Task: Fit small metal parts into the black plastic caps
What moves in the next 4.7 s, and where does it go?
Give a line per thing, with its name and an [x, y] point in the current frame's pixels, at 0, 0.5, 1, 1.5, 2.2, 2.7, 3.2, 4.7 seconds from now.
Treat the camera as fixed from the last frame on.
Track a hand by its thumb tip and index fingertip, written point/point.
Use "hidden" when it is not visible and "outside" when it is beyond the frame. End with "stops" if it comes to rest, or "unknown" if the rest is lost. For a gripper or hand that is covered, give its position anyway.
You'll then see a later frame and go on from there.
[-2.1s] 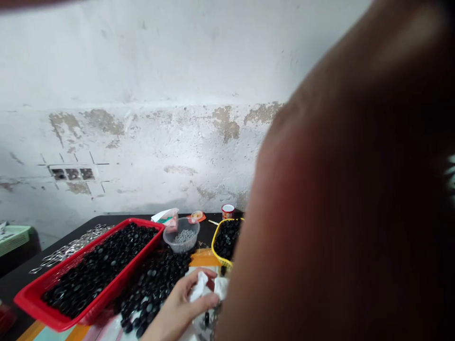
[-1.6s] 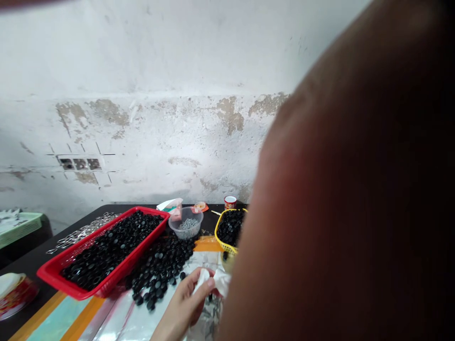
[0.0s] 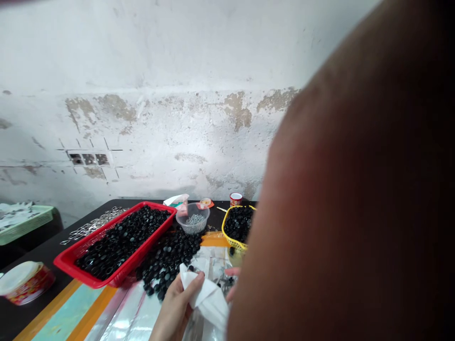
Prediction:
white paper tissue: [206, 296] [213, 303] [222, 320] [224, 329] outside outside [215, 333] [213, 329]
left hand: [207, 274]/[205, 275] [214, 298]/[208, 272] unknown
right hand: [235, 301]/[234, 296] [233, 330]/[221, 295] [247, 295]/[239, 281] [239, 326]/[231, 298] [237, 326]/[240, 338] [240, 327]/[235, 330] [239, 336]/[236, 329] [241, 311]/[228, 276]

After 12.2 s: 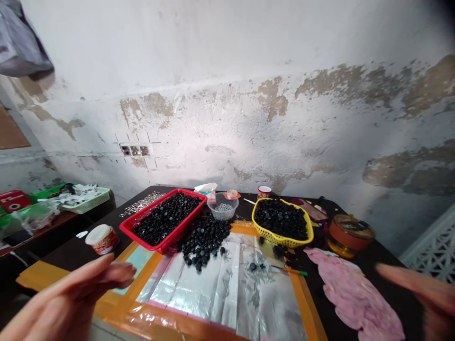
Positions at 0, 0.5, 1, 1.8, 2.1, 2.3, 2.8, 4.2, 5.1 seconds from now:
round black plastic cap: [252, 267] [252, 267] [253, 267] [255, 257] [255, 257] [255, 257] [256, 257] [259, 262] [259, 262]
small black plastic piece: [261, 267] [261, 267] [261, 269] [267, 255] [266, 255] [269, 253] [268, 256] [262, 264] [262, 263]

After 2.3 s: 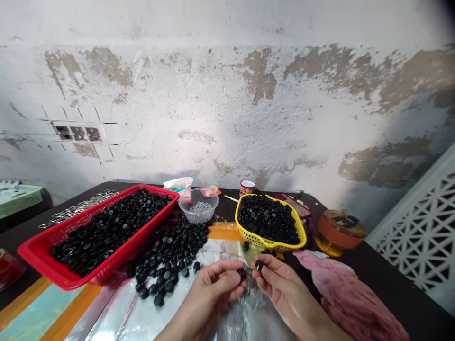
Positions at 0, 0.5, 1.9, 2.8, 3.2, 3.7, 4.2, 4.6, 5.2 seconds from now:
round black plastic cap: [242, 274] [242, 273] [247, 282] [247, 281] [245, 279] stops
small black plastic piece: [259, 265] [258, 269] [251, 283] [251, 282] [249, 280] stops
left hand: [242, 272]/[243, 265] [242, 273]/[243, 265] [251, 284]/[252, 276] [251, 284]/[248, 277] [245, 277]/[247, 275] [243, 277]/[247, 274] [246, 277]/[245, 271] stops
right hand: [262, 266]/[258, 258] [259, 270]/[256, 265] [260, 286]/[250, 282] [254, 285]/[252, 284] [254, 284]/[251, 282] [252, 282]/[250, 283] [256, 283]/[248, 278] [253, 284]/[248, 279] [254, 282]/[252, 273]

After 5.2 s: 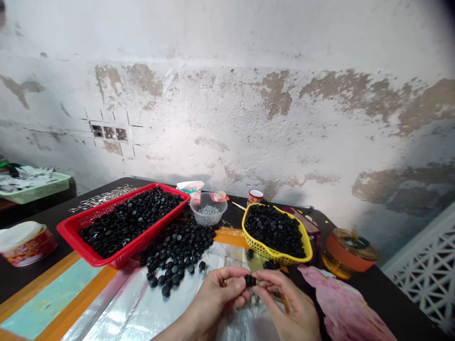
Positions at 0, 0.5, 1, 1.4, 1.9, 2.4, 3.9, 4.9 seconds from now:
round black plastic cap: [249, 280] [248, 281] [249, 281] [249, 283] [250, 286] [250, 296] stops
small black plastic piece: [253, 281] [251, 282] [252, 282] [251, 284] [252, 288] [251, 297] stops
left hand: [250, 279]/[249, 275] [250, 278]/[251, 277] [250, 279]/[251, 279] [251, 281]/[252, 279] [252, 280]/[255, 282] [252, 284]/[244, 277] [253, 286]/[237, 289] [246, 273]/[237, 278]
right hand: [258, 286]/[256, 277] [260, 288]/[254, 287] [262, 289]/[253, 289] [262, 291]/[254, 292] [257, 293]/[253, 293] [252, 301]/[245, 291] [256, 298]/[247, 294] [256, 296]/[246, 296]

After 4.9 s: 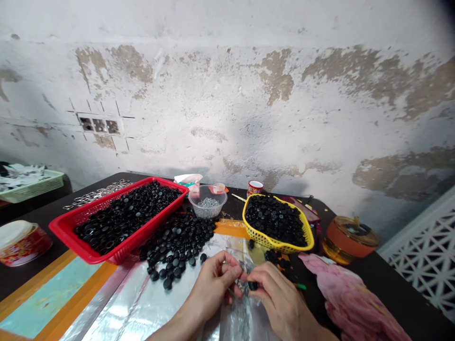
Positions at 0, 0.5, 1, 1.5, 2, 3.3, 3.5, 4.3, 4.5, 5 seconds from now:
left hand: [248, 265]/[239, 269] [251, 268]/[243, 273] [251, 270]/[244, 275] stops
right hand: [258, 286]/[248, 287] [257, 287]/[255, 288] [255, 283]/[247, 278] [259, 284]/[249, 286] [257, 282]/[249, 282] [256, 280]/[246, 271] [254, 283]/[244, 272] [256, 282]/[249, 282] [259, 283]/[252, 286] [256, 280]/[248, 273]

